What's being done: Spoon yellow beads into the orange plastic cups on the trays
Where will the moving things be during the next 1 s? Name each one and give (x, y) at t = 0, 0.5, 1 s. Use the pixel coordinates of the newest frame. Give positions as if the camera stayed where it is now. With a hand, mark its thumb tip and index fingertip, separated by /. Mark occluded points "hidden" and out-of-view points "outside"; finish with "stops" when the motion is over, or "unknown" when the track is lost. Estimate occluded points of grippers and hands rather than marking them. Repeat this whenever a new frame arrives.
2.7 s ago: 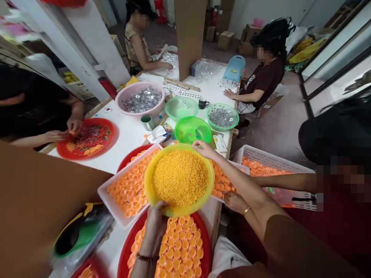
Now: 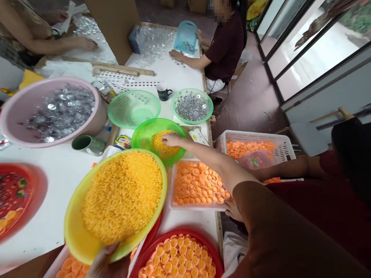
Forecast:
yellow plastic bowl of beads: (117, 205) (92, 220) (139, 160)
translucent green plastic bowl: (158, 142) (159, 139) (168, 103)
left hand: (122, 238)/(110, 223) (104, 258)/(61, 261) (143, 183)/(136, 176)
right hand: (162, 138)/(166, 140) (181, 142)/(182, 138) (194, 114)/(197, 109)

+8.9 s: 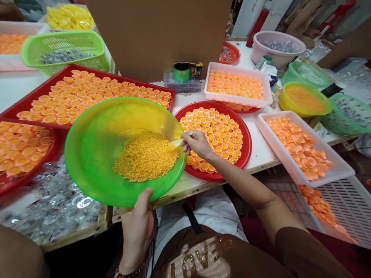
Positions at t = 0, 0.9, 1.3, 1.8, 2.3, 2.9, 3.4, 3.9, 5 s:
translucent green plastic bowl: (126, 151) (127, 157) (128, 159) (97, 175) (126, 161) (94, 177) (112, 168) (115, 168) (121, 163)
small pale plastic spoon: (179, 142) (190, 135) (179, 148) (196, 133) (177, 152) (190, 138) (181, 144) (177, 154) (176, 154)
right hand: (180, 135)/(182, 139) (192, 131)/(190, 134) (179, 141)/(182, 145) (194, 129)/(194, 134) (177, 146)/(178, 151) (190, 131)/(192, 136) (184, 143)/(182, 145) (180, 144)/(183, 149) (176, 148)/(178, 153)

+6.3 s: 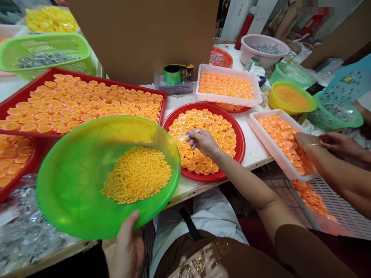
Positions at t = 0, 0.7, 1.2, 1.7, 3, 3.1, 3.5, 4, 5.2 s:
translucent green plastic bowl: (109, 176) (102, 184) (116, 172) (96, 190) (94, 191) (96, 190) (110, 176) (110, 177) (117, 170)
small pale plastic spoon: (184, 137) (187, 130) (168, 161) (182, 133) (182, 136) (181, 136) (167, 161) (190, 129) (176, 152)
left hand: (141, 210)/(122, 200) (137, 216)/(117, 203) (147, 205)/(126, 197) (133, 222)/(115, 214) (132, 224)/(111, 214) (135, 221)/(113, 211) (147, 210)/(124, 200) (145, 209)/(119, 196) (150, 203)/(132, 194)
right hand: (185, 130)/(187, 135) (190, 124)/(191, 129) (166, 155)/(169, 159) (182, 126)/(184, 131) (183, 129)/(185, 134) (183, 128)/(185, 133) (167, 157)/(167, 161) (190, 122)/(192, 128) (179, 143)/(181, 148)

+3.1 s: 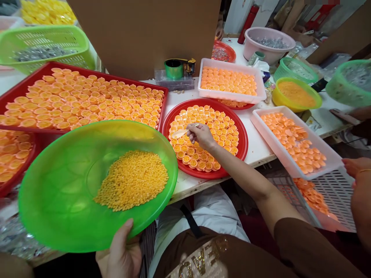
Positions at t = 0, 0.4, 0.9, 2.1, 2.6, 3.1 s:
translucent green plastic bowl: (98, 185) (111, 172) (112, 173) (118, 165) stops
small pale plastic spoon: (183, 132) (169, 158) (192, 125) (177, 148) (201, 119) (173, 156)
left hand: (137, 217)/(115, 207) (149, 206)/(126, 196) (147, 206)/(121, 192) (152, 199)/(134, 190) (150, 199)/(132, 191) (154, 200)/(138, 193)
right hand: (185, 124)/(187, 130) (168, 153)/(169, 157) (193, 118)/(195, 124) (180, 140)/(183, 144) (198, 116)/(200, 120) (174, 151)/(175, 156)

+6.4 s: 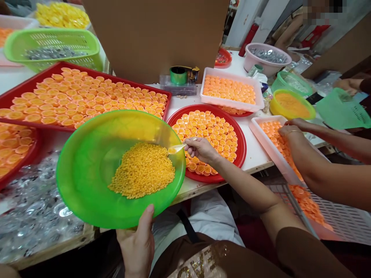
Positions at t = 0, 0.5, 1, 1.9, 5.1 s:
small pale plastic spoon: (179, 147) (188, 123) (172, 161) (191, 123) (185, 119)
right hand: (182, 139)/(185, 143) (186, 121)/(187, 124) (171, 155)/(174, 160) (190, 121)/(190, 126) (185, 120)/(183, 123)

